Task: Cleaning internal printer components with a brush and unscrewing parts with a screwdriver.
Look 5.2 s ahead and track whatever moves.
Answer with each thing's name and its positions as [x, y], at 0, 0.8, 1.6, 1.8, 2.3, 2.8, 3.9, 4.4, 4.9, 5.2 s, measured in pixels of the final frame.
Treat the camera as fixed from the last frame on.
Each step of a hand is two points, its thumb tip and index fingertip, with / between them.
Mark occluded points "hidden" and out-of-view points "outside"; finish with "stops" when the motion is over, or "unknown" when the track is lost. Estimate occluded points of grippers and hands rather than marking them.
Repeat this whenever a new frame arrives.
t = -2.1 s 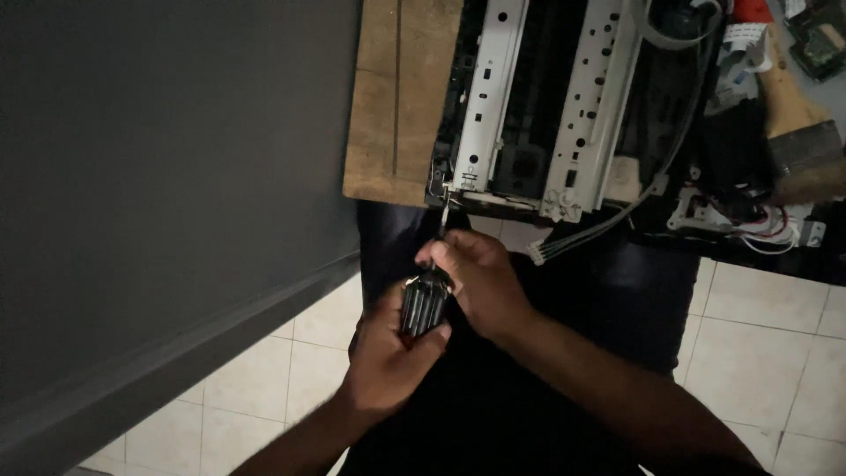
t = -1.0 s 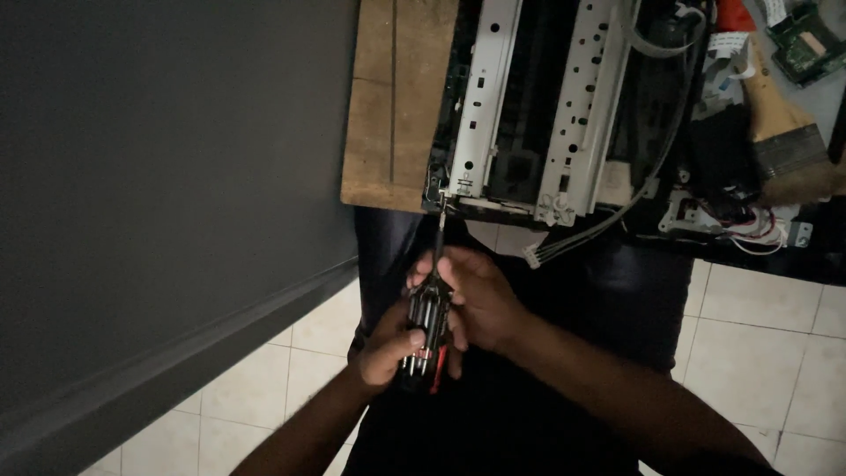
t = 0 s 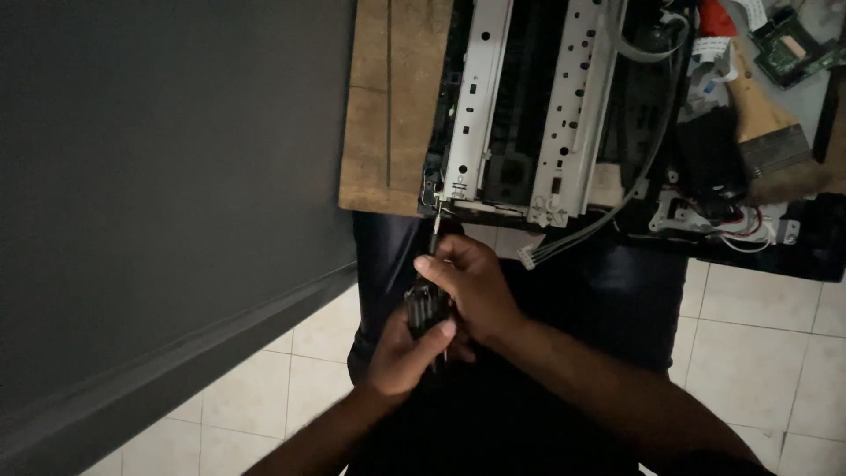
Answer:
left hand: [448, 329]/[455, 316] [449, 343]/[453, 306] [450, 341]/[449, 309] [439, 346]/[450, 316] [448, 343]/[453, 312] [451, 331]/[459, 306] [439, 340]/[443, 314] [436, 334]/[457, 305] [434, 332]/[460, 308] [439, 321]/[457, 308]
right hand: [427, 265]/[443, 279] [434, 257]/[433, 262] [435, 262]/[429, 260] [439, 260]/[420, 255] [437, 261]/[432, 265] [443, 255]/[420, 252] [436, 260]/[436, 254] [436, 264]/[421, 261] [441, 263]/[420, 254] [436, 259]/[423, 255]

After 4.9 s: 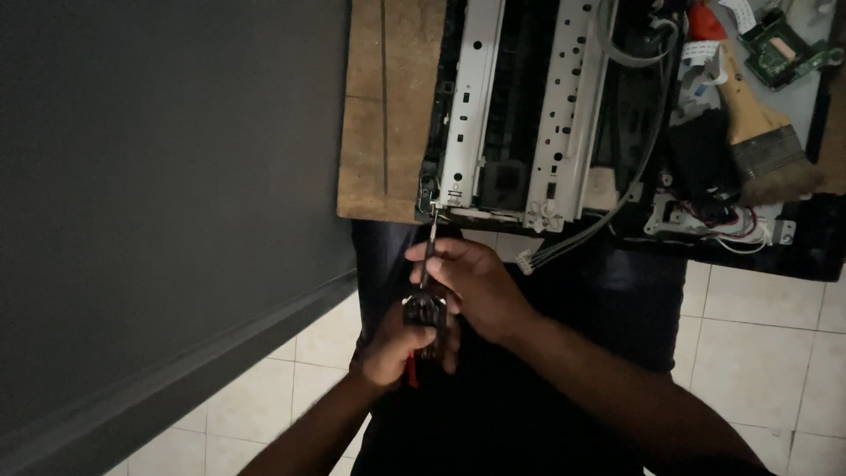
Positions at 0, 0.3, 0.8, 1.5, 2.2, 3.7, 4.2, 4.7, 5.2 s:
left hand: [429, 335]/[456, 311] [434, 325]/[453, 311] [409, 328]/[444, 319] [438, 329]/[450, 311] [438, 330]/[451, 311] [447, 320]/[451, 291] [441, 316]/[452, 294] [439, 317]/[453, 291] [420, 305]/[457, 302]
right hand: [435, 267]/[415, 258] [430, 262]/[418, 259] [435, 256]/[418, 260] [428, 265]/[413, 260] [427, 259]/[423, 262] [434, 256]/[419, 263] [428, 256]/[433, 269] [435, 259]/[425, 260] [436, 258]/[417, 265]

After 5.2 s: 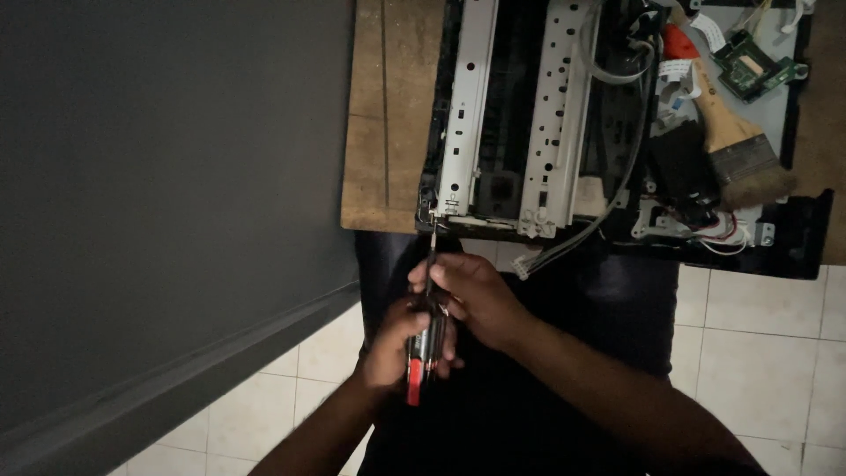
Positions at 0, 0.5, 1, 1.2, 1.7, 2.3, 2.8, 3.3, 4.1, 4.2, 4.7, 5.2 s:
black and red multi-bit screwdriver: [427, 321] [429, 319] [431, 322] [430, 320] [429, 319] [421, 315] [426, 312] [443, 300] [477, 302] [476, 301] [465, 299] [459, 300]
left hand: [422, 316]/[457, 315] [450, 340]/[454, 306] [436, 337]/[461, 324] [437, 334]/[452, 304] [423, 321]/[456, 311] [406, 306]/[449, 303] [417, 305]/[451, 300] [438, 295]/[470, 287] [473, 301]/[504, 291] [472, 298]/[502, 291] [462, 299]/[487, 288] [472, 314]/[470, 285]
right hand: [438, 273]/[419, 280] [434, 272]/[425, 280] [433, 276]/[436, 286] [431, 275]/[431, 287] [431, 271]/[435, 282] [436, 270]/[420, 271] [441, 265]/[423, 263] [514, 323]/[498, 294] [592, 323]/[582, 305] [589, 323]/[579, 305] [567, 319]/[554, 299] [491, 283]/[478, 274]

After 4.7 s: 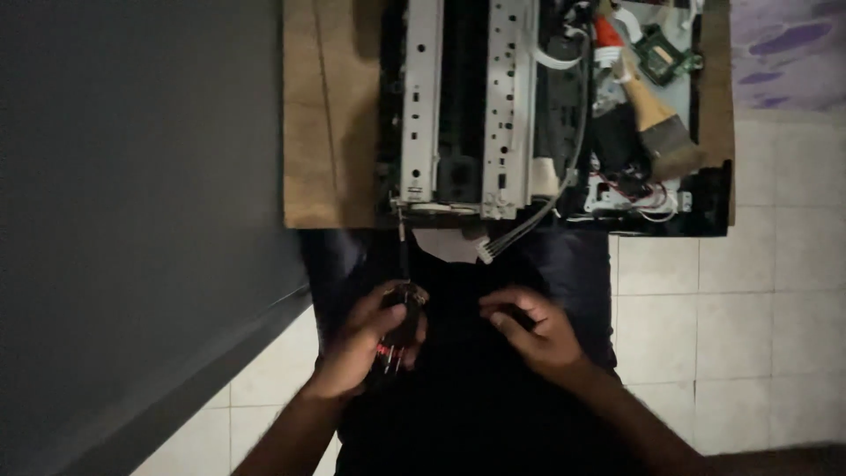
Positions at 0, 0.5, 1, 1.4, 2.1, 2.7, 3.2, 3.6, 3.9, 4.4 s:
black and red multi-bit screwdriver: [400, 311] [395, 312] [408, 327] [406, 336] [397, 337] [398, 351] [502, 337] [501, 333] [502, 330] [494, 330]
left hand: [398, 311]/[422, 297] [409, 325]/[405, 295] [408, 357]/[402, 306] [383, 359]/[419, 343] [371, 338]/[413, 350] [345, 321]/[355, 329] [385, 250]/[371, 220] [389, 245]/[381, 220] [393, 241]/[386, 220] [395, 241]/[382, 222]
right hand: [498, 321]/[485, 303] [425, 292]/[412, 284] [405, 289]/[402, 299] [405, 290]/[391, 300] [396, 297]/[391, 307] [410, 311]/[401, 317] [519, 321]/[506, 322] [515, 313]/[502, 314] [515, 310]/[501, 312] [509, 309]/[496, 309]

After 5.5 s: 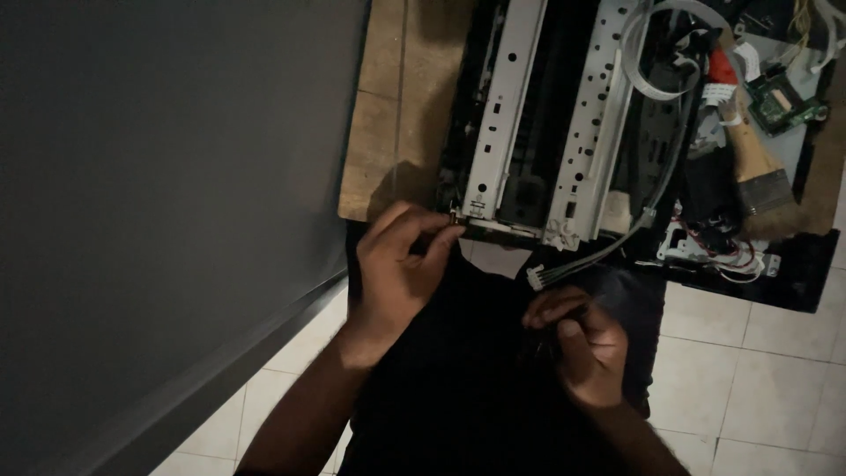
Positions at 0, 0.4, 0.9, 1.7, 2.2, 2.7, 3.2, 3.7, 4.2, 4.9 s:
black and red multi-bit screwdriver: [543, 340] [546, 340] [544, 339] [548, 342] [585, 377] [548, 397] [487, 374] [453, 360] stops
left hand: [455, 232]/[451, 224] [459, 233]/[449, 222] [458, 229]/[449, 222] [455, 232]/[450, 219] [438, 290]/[439, 269] [495, 431]/[505, 409] [489, 410]/[487, 378] [456, 406]/[447, 375] [447, 404]/[433, 344] [455, 402]/[446, 349]
right hand: [561, 322]/[548, 319] [563, 321]/[548, 318] [561, 319]/[547, 318] [566, 325]/[551, 320] [602, 355]/[592, 355] [603, 358]/[571, 355] [509, 328]/[500, 309] [464, 319]/[448, 287] [465, 307]/[453, 286] [466, 302]/[449, 284]

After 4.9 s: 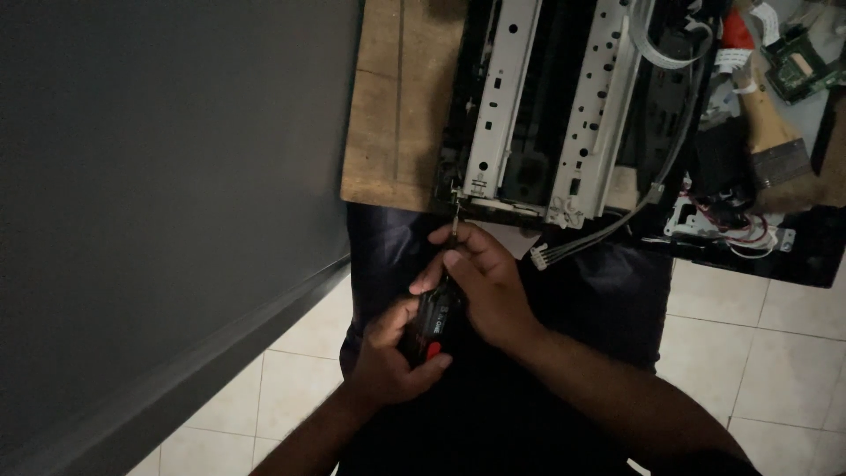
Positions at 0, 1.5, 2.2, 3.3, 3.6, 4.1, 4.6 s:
left hand: [444, 359]/[434, 308] [445, 358]/[432, 311] [443, 347]/[439, 329] [423, 341]/[428, 301] [426, 341]/[427, 302] [428, 337]/[439, 303] [438, 342]/[438, 322]
right hand: [451, 258]/[434, 240] [448, 254]/[429, 238] [455, 245]/[441, 231] [446, 235]/[424, 242] [449, 236]/[420, 236] [450, 238]/[432, 240] [440, 251]/[432, 246]

